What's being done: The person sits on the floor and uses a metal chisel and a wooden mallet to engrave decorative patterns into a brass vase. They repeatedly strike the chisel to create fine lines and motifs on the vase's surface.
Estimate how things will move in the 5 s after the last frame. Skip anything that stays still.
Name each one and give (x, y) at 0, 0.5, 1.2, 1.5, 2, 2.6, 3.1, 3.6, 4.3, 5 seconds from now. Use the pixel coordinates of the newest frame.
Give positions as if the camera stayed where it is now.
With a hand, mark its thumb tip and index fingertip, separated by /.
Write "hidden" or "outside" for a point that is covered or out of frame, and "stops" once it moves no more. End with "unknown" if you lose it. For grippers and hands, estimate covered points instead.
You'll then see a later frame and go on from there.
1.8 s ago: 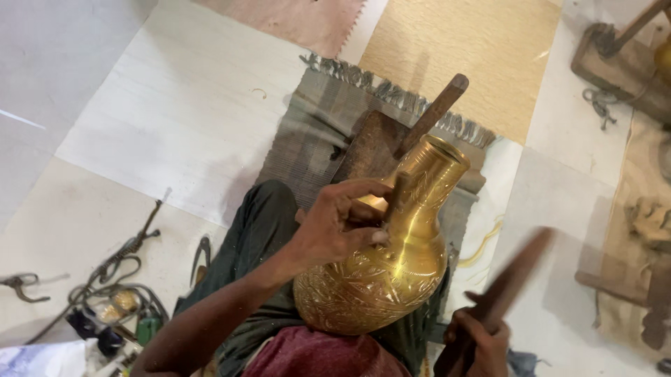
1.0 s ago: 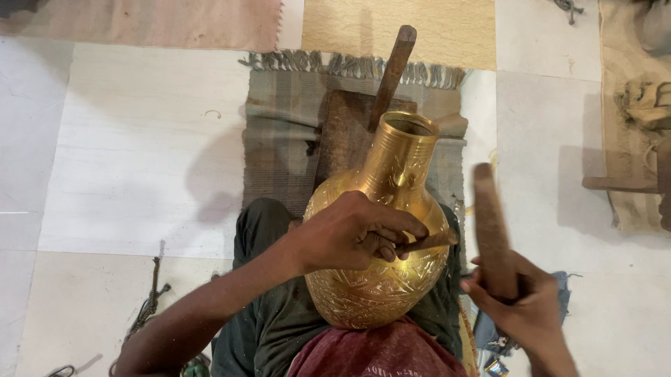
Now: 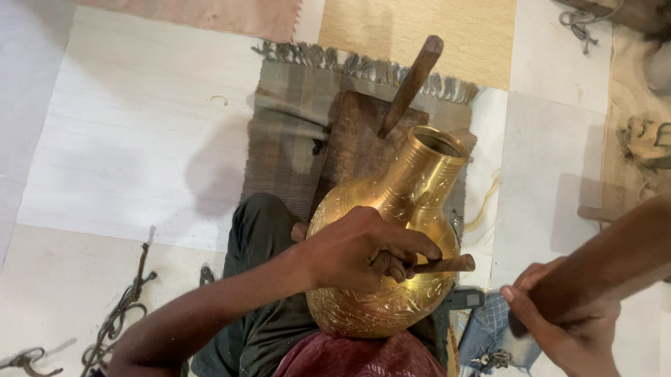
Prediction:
metal chisel: (442, 266) (433, 265) (435, 261) (427, 265) (430, 256) (429, 258) (424, 254) (422, 246) (419, 245) (415, 241)
wooden mallet: (603, 262) (503, 263) (595, 256) (497, 263) (602, 257) (602, 252) (507, 263) (583, 251) (578, 246) (554, 254)
left hand: (394, 269)/(439, 253) (395, 268)/(437, 253) (387, 267)/(432, 253) (385, 262)/(431, 248) (378, 258)/(425, 249) (384, 256)/(428, 245) (384, 254)/(424, 245) (386, 256)/(417, 241) (380, 252)/(414, 236) (374, 246)/(408, 235)
right hand: (509, 289)/(528, 299) (506, 296)/(516, 298) (505, 289)/(528, 306) (503, 285)/(521, 290) (508, 288)/(526, 296) (527, 293)/(539, 292) (522, 304)/(530, 286) (517, 296)/(532, 297) (522, 289)/(535, 277) (522, 294)/(534, 279)

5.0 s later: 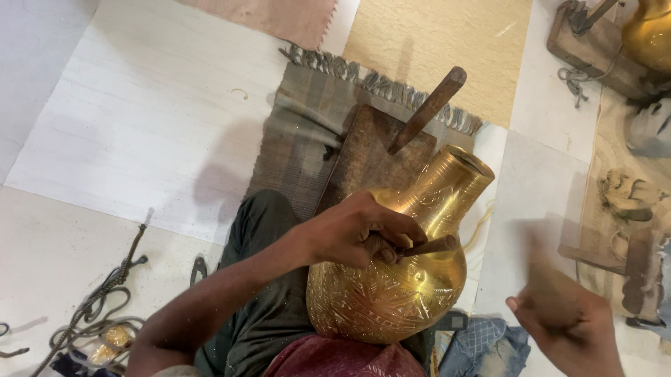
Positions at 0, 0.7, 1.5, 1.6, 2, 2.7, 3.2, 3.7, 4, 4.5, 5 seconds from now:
metal chisel: (430, 247) (424, 249) (420, 242) (419, 240) (417, 241) (411, 233) (414, 236) (408, 234) (409, 233) (400, 228) (398, 221)
wooden mallet: (547, 274) (505, 275) (526, 266) (522, 273) (505, 263) (559, 257) (536, 262) (500, 255) (537, 247) (505, 244) (514, 250)
left hand: (388, 249)/(424, 241) (386, 250)/(423, 241) (387, 248)/(417, 238) (385, 247)/(417, 233) (386, 246)/(415, 234) (376, 242)/(409, 228) (379, 239)/(408, 231) (378, 235)/(405, 230) (373, 233)/(402, 229) (370, 230)/(396, 226) (369, 225)/(397, 219)
right hand: (515, 310)/(527, 296) (519, 305)/(527, 283) (512, 298)/(527, 295) (508, 294)/(528, 300) (517, 293)/(526, 281) (527, 296)/(536, 278) (528, 292)/(540, 265) (524, 289)/(535, 257) (517, 277)/(528, 252) (509, 277)/(518, 263) (524, 283)/(532, 262)

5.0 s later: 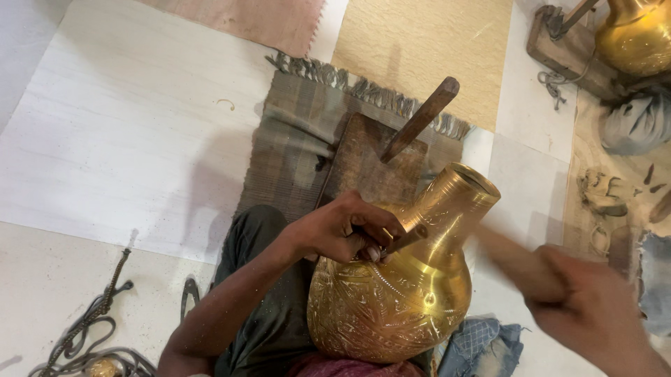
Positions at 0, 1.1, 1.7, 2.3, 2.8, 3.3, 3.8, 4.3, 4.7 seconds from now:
metal chisel: (405, 241) (401, 238) (402, 239) (396, 233) (393, 234) (391, 233) (387, 227) stops
wooden mallet: (518, 262) (553, 239) (516, 247) (509, 255) (502, 246) (511, 234) (481, 233) (531, 213) (500, 230)
left hand: (374, 246)/(405, 240) (366, 238)/(398, 231) (369, 241)/(397, 235) (368, 235)/(394, 228) (366, 228)/(392, 226) (360, 225)/(389, 224) (362, 223)/(386, 223) (355, 222)/(387, 214) (362, 224)/(385, 221)
right hand: (529, 295)/(536, 273) (531, 294)/(529, 255) (533, 292)/(533, 266) (514, 281)/(523, 265) (526, 289)/(529, 269) (518, 274)/(522, 246) (515, 278)/(520, 260) (504, 264)/(511, 250) (533, 277)/(535, 263)

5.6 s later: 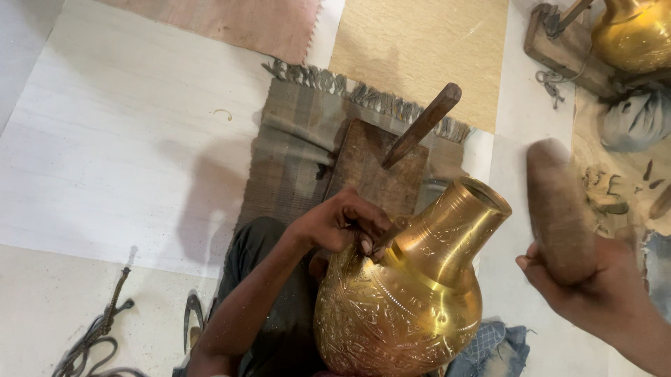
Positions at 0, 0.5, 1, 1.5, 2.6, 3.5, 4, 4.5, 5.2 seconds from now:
engraved brass vase: (405, 286) (405, 286) (403, 290) (406, 307) stops
metal chisel: (388, 237) (332, 188) (405, 191) (409, 199) (409, 202) (516, 290) (513, 303) (508, 299) (504, 299)
wooden mallet: (559, 213) (530, 308) (407, 374) (449, 355) (449, 358) (470, 362) (517, 301) (570, 304) (596, 291)
left hand: (358, 233)/(387, 229) (343, 202)/(340, 176) (442, 192)/(451, 163) (419, 221)/(424, 178) (418, 222)/(435, 180) (512, 326)/(518, 296) (485, 325)/(514, 298) (480, 325)/(509, 295) (477, 323)/(505, 298)
right hand: (523, 274)/(534, 258) (477, 319)/(485, 318) outside outside outside/(418, 373) (445, 376)/(445, 354) (522, 368)/(539, 316) (601, 369)/(597, 320) (612, 351)/(629, 297)

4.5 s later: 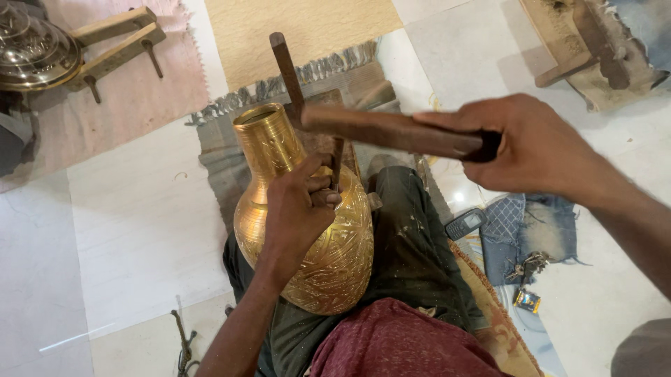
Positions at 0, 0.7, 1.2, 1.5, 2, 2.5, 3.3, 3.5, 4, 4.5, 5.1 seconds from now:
wooden mallet: (398, 132) (368, 108) (359, 103) (361, 88) (358, 134) (365, 106) (368, 129) (373, 126) (378, 100) (406, 120) (389, 128)
left hand: (329, 199)/(333, 160) (327, 199)/(331, 165) (324, 205)/(330, 165) (323, 204)/(331, 165) (322, 207)/(328, 164) (318, 210)/(324, 168) (319, 209)/(326, 170) (319, 208)/(326, 171) (316, 205)/(324, 168) (315, 214)/(322, 173) (311, 211)/(321, 176)
right hand: (468, 167)/(431, 127) (436, 146)/(395, 92) (418, 149)/(377, 86) (419, 153)/(386, 82) (423, 172)/(375, 118) (422, 162)/(387, 99) (433, 167)/(395, 108) (440, 172)/(403, 117) (425, 161)/(395, 87) (438, 169)/(407, 113) (444, 177)/(409, 121)

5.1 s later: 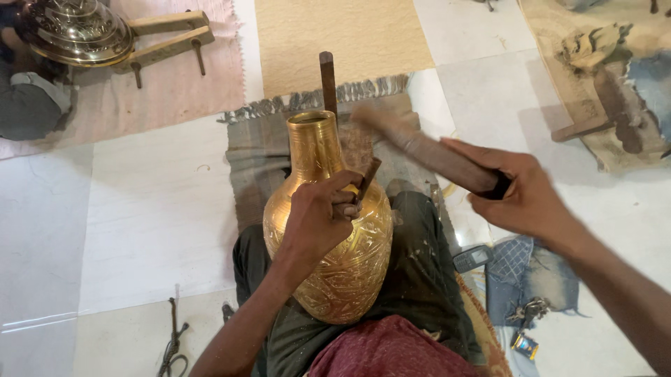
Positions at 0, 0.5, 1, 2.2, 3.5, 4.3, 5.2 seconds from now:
metal chisel: (367, 181) (368, 181) (365, 180) (362, 182) (362, 185) (361, 188) (351, 186)
wooden mallet: (430, 151) (445, 154) (445, 169) (472, 166) (493, 166) (488, 171) (448, 268)
left hand: (345, 216)/(359, 185) (347, 211)/(362, 183) (348, 212)/(361, 181) (344, 216)/(356, 185) (338, 220)/(353, 191) (330, 221)/(349, 193) (332, 213)/(346, 188)
right hand: (476, 203)/(451, 147) (480, 209)/(457, 151) (495, 213)/(468, 165) (490, 211)/(479, 164) (486, 210)/(488, 182) (495, 224)/(492, 186) (439, 308)/(452, 269)

